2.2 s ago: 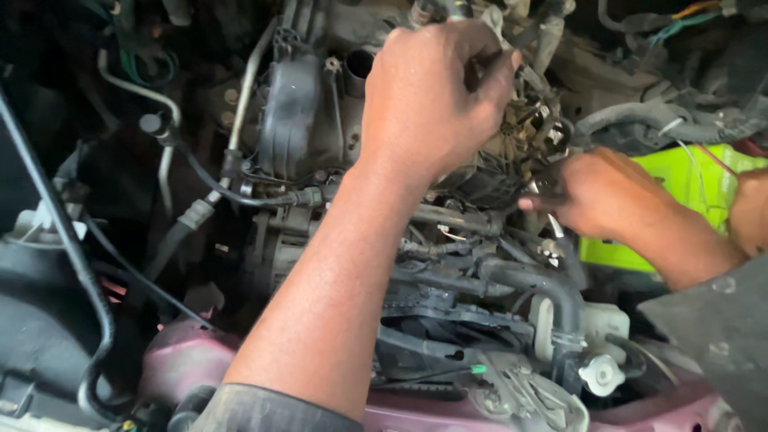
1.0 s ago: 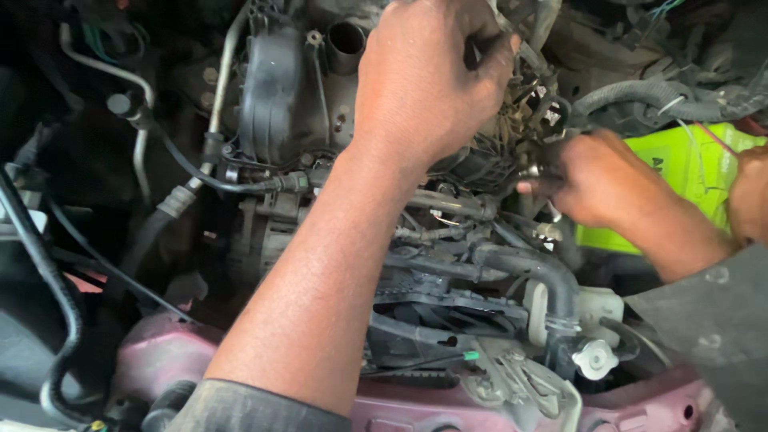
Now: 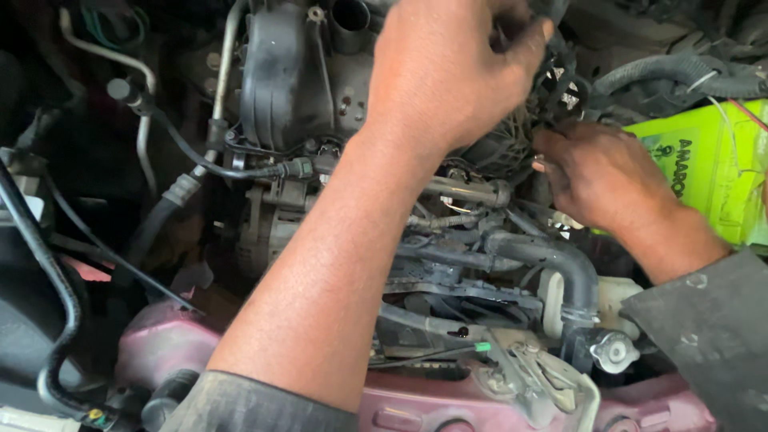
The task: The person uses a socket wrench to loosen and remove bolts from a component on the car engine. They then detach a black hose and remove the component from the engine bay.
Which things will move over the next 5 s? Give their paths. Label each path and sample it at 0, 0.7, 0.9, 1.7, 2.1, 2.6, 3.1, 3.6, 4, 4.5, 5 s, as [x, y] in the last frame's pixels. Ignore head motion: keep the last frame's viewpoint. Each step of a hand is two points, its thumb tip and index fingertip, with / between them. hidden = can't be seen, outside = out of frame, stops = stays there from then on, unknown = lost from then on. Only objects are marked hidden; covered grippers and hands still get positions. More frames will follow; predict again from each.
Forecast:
ratchet socket wrench with black handle: [544, 150] [614, 115] [638, 95] [626, 73] [604, 82] [575, 79] [577, 89] [572, 92] [572, 96] stops
left hand: [539, 37]/[520, 23] [521, 139]/[519, 119] [499, 149]/[509, 125] [490, 129]/[484, 120] [492, 130]/[491, 122] [508, 129]/[503, 117] [513, 132]/[510, 119] [510, 137]/[505, 126] [509, 135]/[509, 118] [517, 133]/[516, 120] [530, 130]/[527, 115]
right hand: [541, 166]/[539, 139] [596, 119]/[613, 96] [613, 96]/[646, 71] [594, 78]/[622, 60] [581, 91]/[600, 70] [566, 96]/[577, 65] [558, 98]/[570, 71] [553, 104]/[568, 79] [553, 106]/[565, 84] [550, 108]/[562, 84] [547, 110]/[559, 88]

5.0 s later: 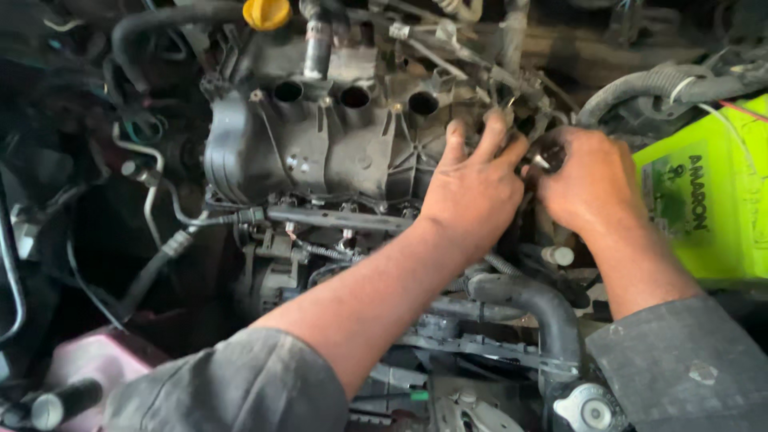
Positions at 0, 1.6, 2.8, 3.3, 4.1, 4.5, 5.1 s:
ratchet socket wrench with black handle: [548, 158] [544, 162] [541, 157] [539, 159] [538, 161] [544, 158] [526, 167]
right hand: [528, 172]/[540, 149] [529, 175]/[537, 150] [518, 170]/[531, 149] [518, 171]/[529, 149] [518, 171]/[529, 149] [521, 174]/[532, 152] [517, 183]/[517, 156]

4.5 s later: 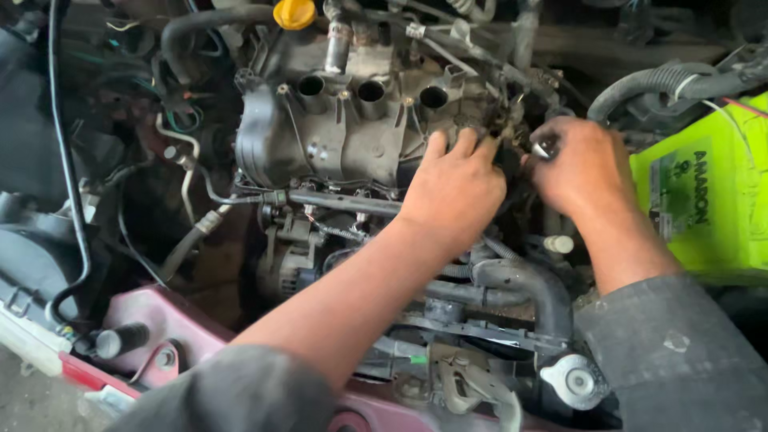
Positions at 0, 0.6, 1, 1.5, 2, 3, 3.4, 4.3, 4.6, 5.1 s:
ratchet socket wrench with black handle: [545, 149] [527, 157] [526, 165] [522, 169] [530, 164] [509, 159] [520, 185] [510, 199] [508, 159] [508, 163]
left hand: [482, 194]/[480, 187] [451, 184]/[480, 175] [473, 179]/[500, 153] [478, 185]/[497, 166] [465, 181]/[504, 158] [478, 172]/[506, 103] [491, 182]/[510, 100] [475, 181]/[501, 106] [472, 171]/[502, 104] [480, 173]/[504, 106]
right hand: [522, 163]/[534, 143] [517, 171]/[519, 147] [510, 185]/[517, 152] [491, 188]/[515, 171] [500, 183]/[522, 166] [524, 173]/[518, 144] [509, 185]/[527, 164] [504, 184]/[518, 161] [517, 174]/[510, 146] [515, 187]/[521, 168]

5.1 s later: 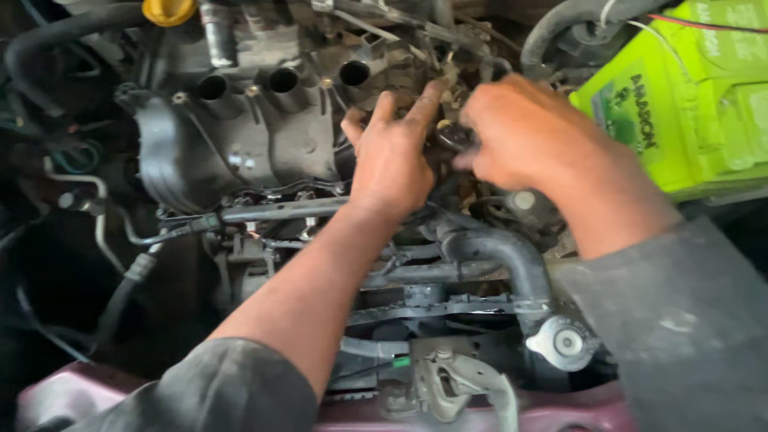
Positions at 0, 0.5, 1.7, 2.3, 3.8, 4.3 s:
ratchet socket wrench with black handle: [456, 137] [473, 162] [460, 144] [460, 133] [457, 149] [472, 193]
left hand: [430, 154]/[438, 76] [435, 155]/[450, 79] [437, 155]/[451, 84] [430, 160]/[449, 82] [436, 169]/[453, 89] [440, 170]/[452, 81]
right hand: [470, 162]/[472, 140] [470, 171]/[476, 143] [475, 167]/[480, 148] [474, 144]/[464, 118] [477, 166]/[470, 138] [456, 181]/[486, 158]

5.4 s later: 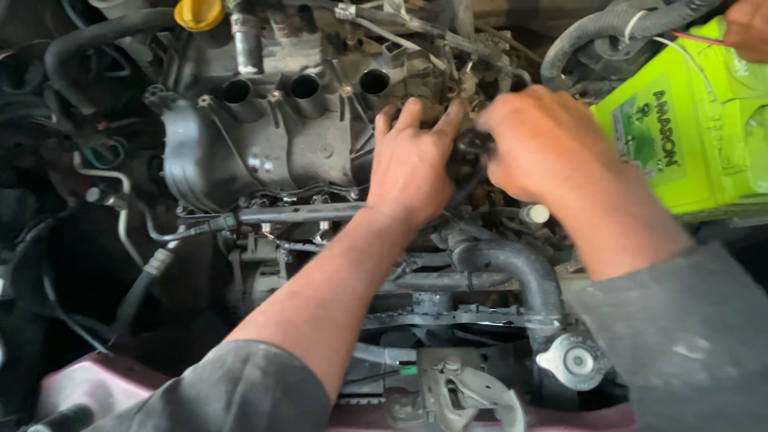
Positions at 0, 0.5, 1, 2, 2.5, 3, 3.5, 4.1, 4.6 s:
ratchet socket wrench with black handle: [474, 144] [472, 137] [528, 86] [518, 129] [503, 127] [501, 135] [508, 133] [516, 152] [492, 138]
left hand: [448, 163]/[463, 93] [438, 167]/[458, 77] [438, 176]/[468, 76] [438, 178]/[472, 121] [442, 198]/[434, 203] outside unknown
right hand: [487, 166]/[481, 134] [476, 164]/[467, 126] [501, 109]/[517, 78] [516, 63]/[512, 75] [496, 85]/[491, 90] [505, 78]/[498, 90] [504, 76]/[496, 86] [509, 99]/[499, 105] [486, 145]/[488, 127]

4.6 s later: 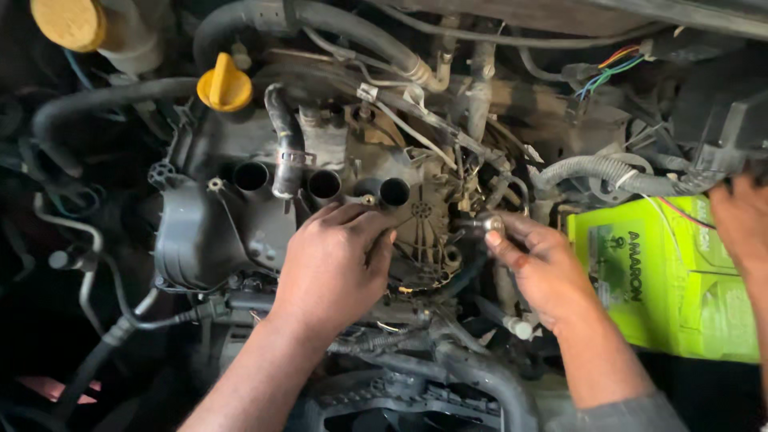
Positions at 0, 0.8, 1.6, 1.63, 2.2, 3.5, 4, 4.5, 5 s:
ratchet socket wrench with black handle: [492, 226] [481, 230] [465, 223] [465, 225] [476, 225] [467, 224] [534, 295] [549, 284] [544, 268]
left hand: [387, 234]/[394, 216] [388, 234]/[389, 220] [394, 235]/[387, 218] [394, 240]/[386, 215] [386, 231]/[369, 196] [385, 234]/[368, 200] [403, 239]/[395, 207] [416, 220]/[429, 198] [426, 204]/[433, 203]
right hand: [487, 233]/[488, 212] [453, 221]/[468, 207] [455, 222]/[470, 199] [457, 220]/[470, 198] [471, 230]/[481, 203] [463, 234]/[440, 201] [510, 249]/[516, 231] [552, 223]/[554, 221] [544, 209]/[542, 205]

